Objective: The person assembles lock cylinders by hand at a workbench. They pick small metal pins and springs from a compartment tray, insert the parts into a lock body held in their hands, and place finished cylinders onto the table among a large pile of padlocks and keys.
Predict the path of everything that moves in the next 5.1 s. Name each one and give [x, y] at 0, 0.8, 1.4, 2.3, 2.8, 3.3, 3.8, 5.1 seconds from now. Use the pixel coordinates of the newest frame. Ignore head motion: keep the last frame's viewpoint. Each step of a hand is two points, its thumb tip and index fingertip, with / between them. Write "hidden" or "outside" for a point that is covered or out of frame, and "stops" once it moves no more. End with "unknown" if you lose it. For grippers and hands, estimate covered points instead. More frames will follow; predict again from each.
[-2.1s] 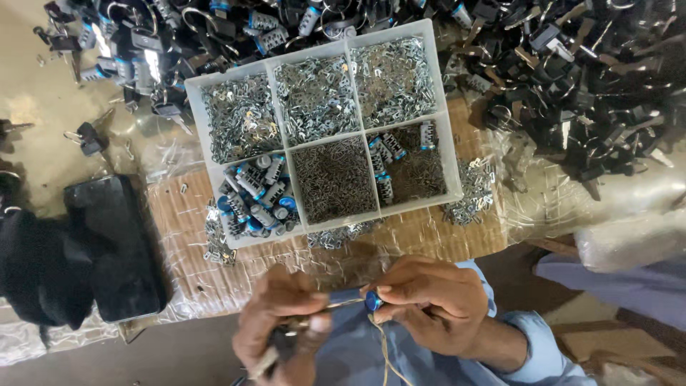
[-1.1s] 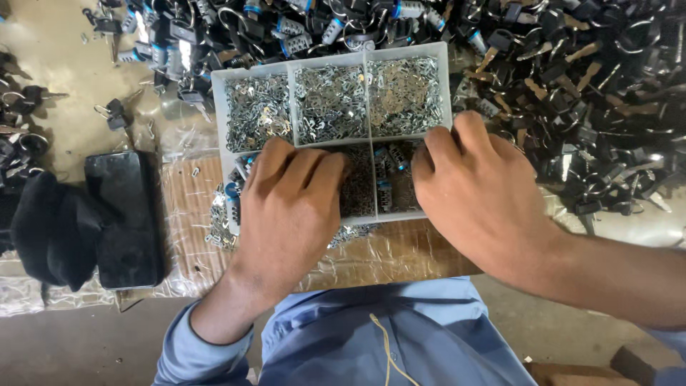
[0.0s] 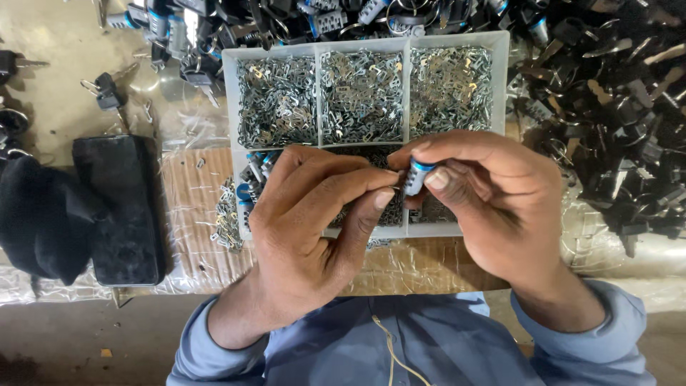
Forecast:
grey lock cylinder with blue cap: [417, 177] [407, 186] [408, 188] [401, 190] [397, 188] [396, 185] [405, 177] [413, 171]
left hand: [388, 193]/[382, 174] [394, 196]/[382, 180] [385, 200]/[382, 183] [375, 201]/[355, 187] [373, 204]/[356, 201] [382, 197]/[362, 184] [384, 198]/[377, 183] [374, 195]/[380, 176]
right hand: [435, 173]/[424, 153] [419, 192]/[421, 168] [411, 195]/[421, 161] [410, 194]/[416, 174] [410, 191]/[410, 174] [411, 188]/[405, 163] [412, 189]/[418, 155] [414, 188]/[426, 148]

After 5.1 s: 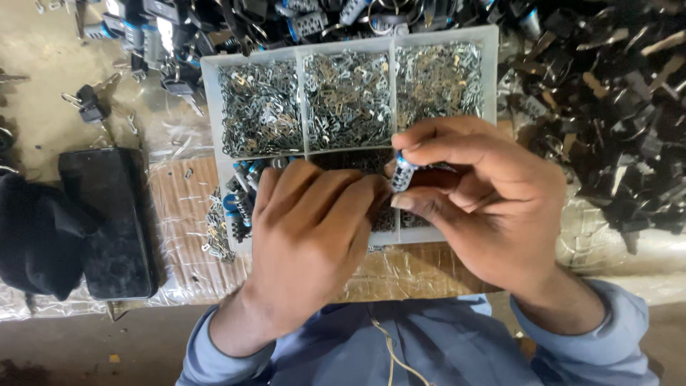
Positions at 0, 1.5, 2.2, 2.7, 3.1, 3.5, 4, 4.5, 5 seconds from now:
grey lock cylinder with blue cap: [403, 174] [407, 167] [474, 256] [510, 304] [472, 338] [571, 282] [578, 260] [355, 349] [353, 340]
left hand: [365, 200]/[369, 181] [362, 194]/[361, 175] [368, 232]/[350, 202] [438, 236]/[473, 213] unknown
right hand: [405, 192]/[415, 150] [407, 188]/[416, 145] [376, 236]/[378, 221] [494, 317]/[518, 295] [463, 347]/[482, 326] [558, 301]/[593, 279] [558, 277]/[599, 250] [368, 363]/[357, 322] [357, 354]/[348, 324]

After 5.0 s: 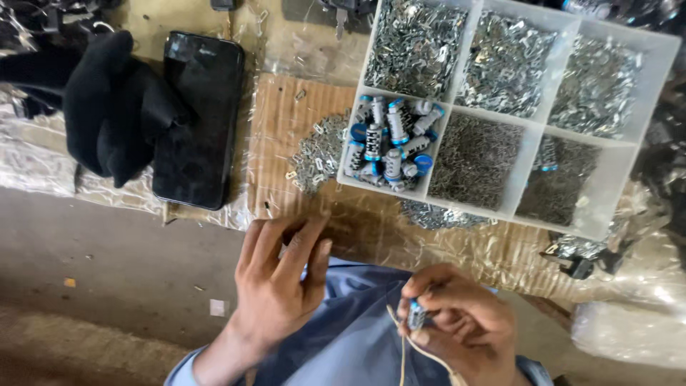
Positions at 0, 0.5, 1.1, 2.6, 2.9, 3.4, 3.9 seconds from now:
grey lock cylinder with blue cap: [417, 314] [420, 315] [436, 307] [473, 324] [475, 326] [458, 311] [463, 314]
left hand: [343, 238]/[325, 198] [370, 272]/[342, 208] [330, 251]/[333, 245] [436, 286]/[455, 246] [412, 293]/[433, 274] [459, 312]/[464, 305] [431, 290]/[433, 266]
right hand: [414, 330]/[419, 297] [412, 340]/[423, 298] [431, 330]/[442, 295] [459, 343]/[482, 307] [463, 340]/[485, 309] [451, 329]/[471, 296] [453, 335]/[472, 303]

